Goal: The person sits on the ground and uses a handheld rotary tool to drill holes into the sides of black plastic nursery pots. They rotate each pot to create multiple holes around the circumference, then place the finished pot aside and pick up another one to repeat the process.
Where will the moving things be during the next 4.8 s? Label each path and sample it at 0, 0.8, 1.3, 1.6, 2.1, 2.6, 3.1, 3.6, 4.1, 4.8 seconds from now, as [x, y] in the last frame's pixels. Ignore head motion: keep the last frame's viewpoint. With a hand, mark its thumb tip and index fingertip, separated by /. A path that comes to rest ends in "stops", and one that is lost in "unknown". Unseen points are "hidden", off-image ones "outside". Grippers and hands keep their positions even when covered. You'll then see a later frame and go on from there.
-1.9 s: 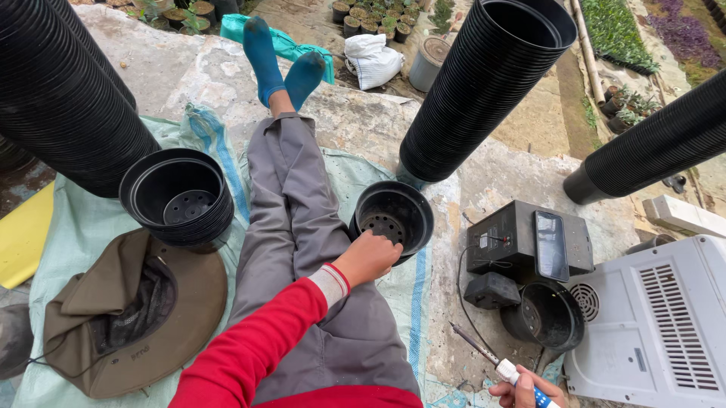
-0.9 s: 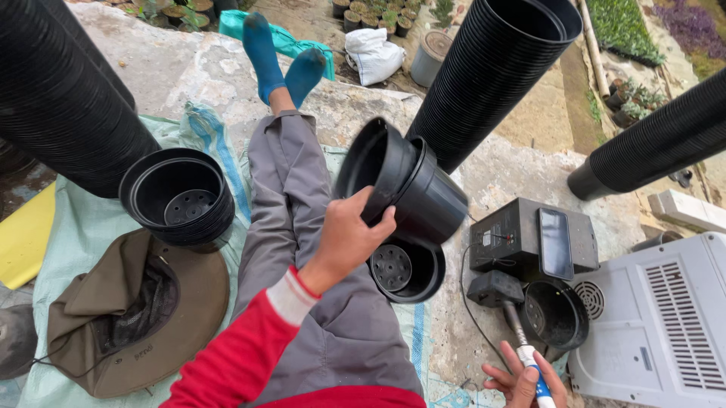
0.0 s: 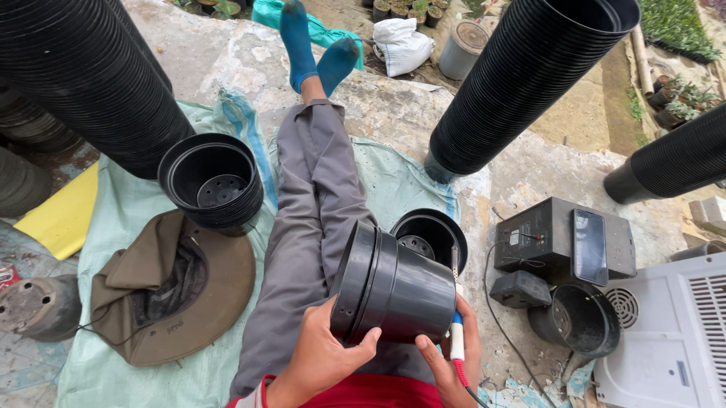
blue and white soldering iron: [457, 308] [495, 354] [450, 374] [439, 370] [436, 368] [432, 368] [428, 367] [484, 311] [455, 306] [501, 369]
black plastic pot with pierced rim: [380, 283] [350, 281] [346, 283] [347, 285] [348, 287] [349, 288] [348, 289] [386, 299] [367, 332] [359, 309]
black plastic nursery pot: [411, 292] [386, 288] [383, 289] [386, 291] [387, 292] [388, 292] [390, 293] [420, 310] [397, 327] [398, 314]
left hand: [377, 331]/[373, 306] [359, 315]/[341, 290] [351, 313]/[349, 305] [354, 317]/[354, 305] [356, 320]/[357, 307] [359, 322]/[360, 309] [364, 338]/[361, 316] [363, 353]/[370, 327] [347, 341]/[352, 315] [368, 343]/[365, 335]
right hand: [419, 335]/[449, 293] [504, 366]/[508, 353] [461, 377]/[464, 369] [446, 373]/[450, 363] [443, 370]/[447, 361] [435, 370]/[442, 357] [429, 370]/[438, 356] [484, 317]/[485, 295] [411, 350]/[451, 297] [517, 388]/[511, 360]

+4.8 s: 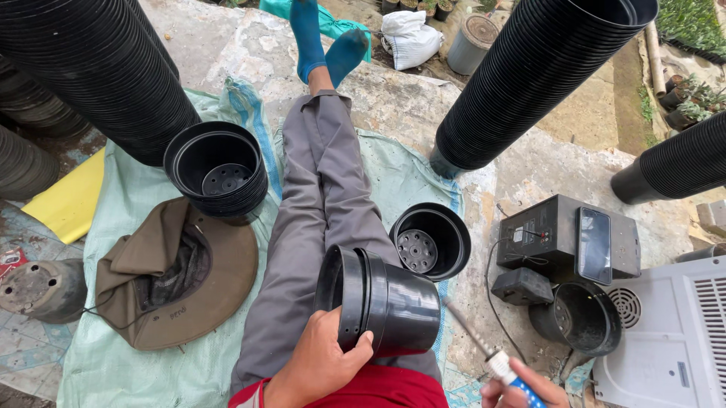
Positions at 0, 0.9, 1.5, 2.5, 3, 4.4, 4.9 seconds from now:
blue and white soldering iron: [500, 365] [451, 385] [441, 381] [456, 297] [449, 302] [453, 357] [449, 353]
left hand: [368, 334]/[366, 327] [369, 337]/[367, 335] [365, 350]/[375, 325] [369, 349]/[371, 297] [364, 332]/[360, 282] [363, 319]/[362, 300] [363, 319]/[362, 301]
right hand: [516, 384]/[510, 356] [465, 382]/[470, 380] [443, 377]/[456, 375] [432, 323]/[460, 287] [418, 334]/[449, 299] [464, 353]/[466, 351] [456, 348]/[462, 344]

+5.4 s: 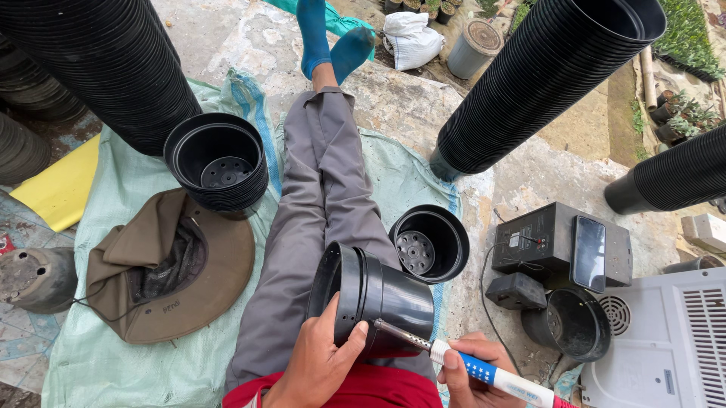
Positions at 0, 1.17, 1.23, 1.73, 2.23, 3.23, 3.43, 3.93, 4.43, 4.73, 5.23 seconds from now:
blue and white soldering iron: [445, 354] [517, 358] [523, 362] [541, 375] [542, 374] [543, 373] [547, 366] [498, 327] [510, 325] [504, 312] [506, 317]
black plastic pot with pierced rim: [354, 297] [169, 137] [174, 137] [437, 238] [432, 239] [432, 233] [422, 227] [430, 241] [425, 241] [409, 221] [425, 243]
black plastic nursery pot: [394, 306] [212, 152] stops
black plastic nursery pot: [429, 243] [429, 243] [429, 243] hidden hidden hidden hidden [441, 258] [438, 260] [429, 244] [453, 275]
short stack of black pots: [428, 247] [428, 247] [428, 247] [428, 247] [428, 247] [428, 247] [428, 259] [457, 289] [454, 302] [454, 288] hidden
left hand: [363, 323]/[361, 300] [222, 178]/[217, 153] [236, 189]/[233, 164] [429, 275]/[433, 277] [425, 279]/[424, 278] [429, 275]/[427, 267] [434, 258]/[429, 250] [433, 261]/[429, 260] [434, 252]/[422, 253] [424, 240]/[413, 241] [430, 261]/[421, 262]
right hand: [450, 352]/[455, 347] [536, 341]/[527, 346] [540, 346]/[529, 350] [550, 349]/[539, 353] unknown

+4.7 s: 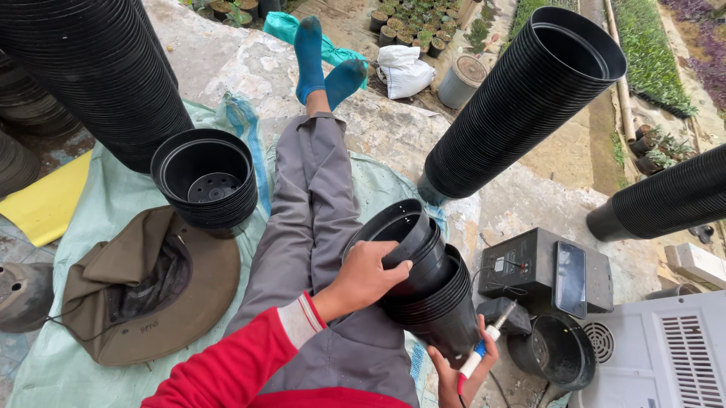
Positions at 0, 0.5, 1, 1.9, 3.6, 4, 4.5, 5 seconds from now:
blue and white soldering iron: [489, 337] [491, 343] [504, 329] [501, 335] [470, 369] [418, 361] [400, 351] [404, 352]
black plastic pot with pierced rim: [395, 244] [410, 266] [413, 289] [403, 265] [317, 254] [315, 262] stops
black plastic nursery pot: [414, 266] [437, 298] [445, 324] [434, 290] [357, 274] stops
short stack of black pots: [439, 312] hidden hidden hidden [429, 291] stops
left hand: [410, 262]/[399, 263] [415, 284]/[407, 285] [390, 310]/[398, 305] [385, 291]/[376, 290] [336, 287]/[318, 268] [326, 295]/[312, 279] [329, 298]/[312, 284] [334, 301]/[317, 289]
right hand: [425, 341]/[484, 321] [458, 338]/[491, 327] [453, 370]/[505, 324] [447, 344]/[489, 336] [459, 363]/[465, 362] [426, 366]/[434, 361] [403, 352]/[411, 348] [409, 354]/[416, 350]

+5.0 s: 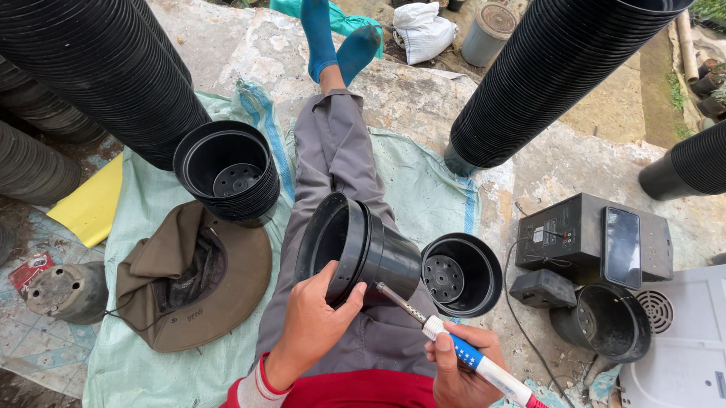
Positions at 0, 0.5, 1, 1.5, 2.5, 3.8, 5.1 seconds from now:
blue and white soldering iron: [439, 331] [431, 333] [431, 333] [428, 330] [491, 281] [471, 346] [435, 350]
black plastic pot with pierced rim: [344, 249] [342, 249] [343, 249] [344, 253] [396, 285] [350, 267] [350, 271]
black plastic nursery pot: [386, 260] [385, 260] [385, 259] [386, 262] [430, 302] [389, 283] [393, 283]
left hand: [363, 284]/[346, 273] [360, 283]/[339, 263] [361, 285]/[345, 270] [362, 294]/[349, 271] [361, 313]/[382, 282] [356, 299]/[354, 283] [364, 302]/[360, 290]
right hand: [445, 333]/[451, 328] [436, 333]/[445, 329] [434, 334]/[443, 329] [425, 332]/[437, 324] [440, 334]/[495, 268] [475, 353]/[487, 340] [436, 355]/[450, 339]

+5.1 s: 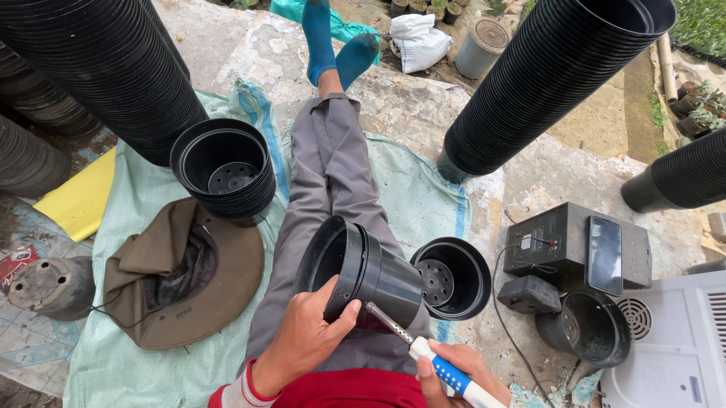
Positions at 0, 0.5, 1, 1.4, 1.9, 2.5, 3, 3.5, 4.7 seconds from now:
blue and white soldering iron: [424, 352] [418, 346] [484, 303] [445, 293] [439, 305] [476, 342] [456, 359] [434, 357] [426, 350]
black plastic pot with pierced rim: [344, 272] [344, 274] [357, 273] [360, 285] [351, 277] [350, 277] [351, 279] [351, 281] [350, 290]
black plastic nursery pot: [386, 284] [385, 286] [394, 284] [388, 288] [382, 286] [387, 292] [388, 293] [389, 293] [394, 298]
left hand: [356, 302]/[353, 291] [356, 306]/[355, 289] [346, 317]/[354, 288] [340, 313]/[360, 288] [351, 295]/[352, 267] [366, 309]/[356, 280] [352, 302]/[353, 290] [355, 305]/[355, 299] [367, 331]/[374, 299]
right hand: [426, 357]/[439, 341] [415, 352]/[429, 335] [482, 318]/[486, 297] [413, 322]/[446, 283] [426, 320]/[437, 297] [497, 360]/[490, 333] [469, 368]/[470, 354] [447, 358]/[447, 349] [427, 351]/[434, 338]

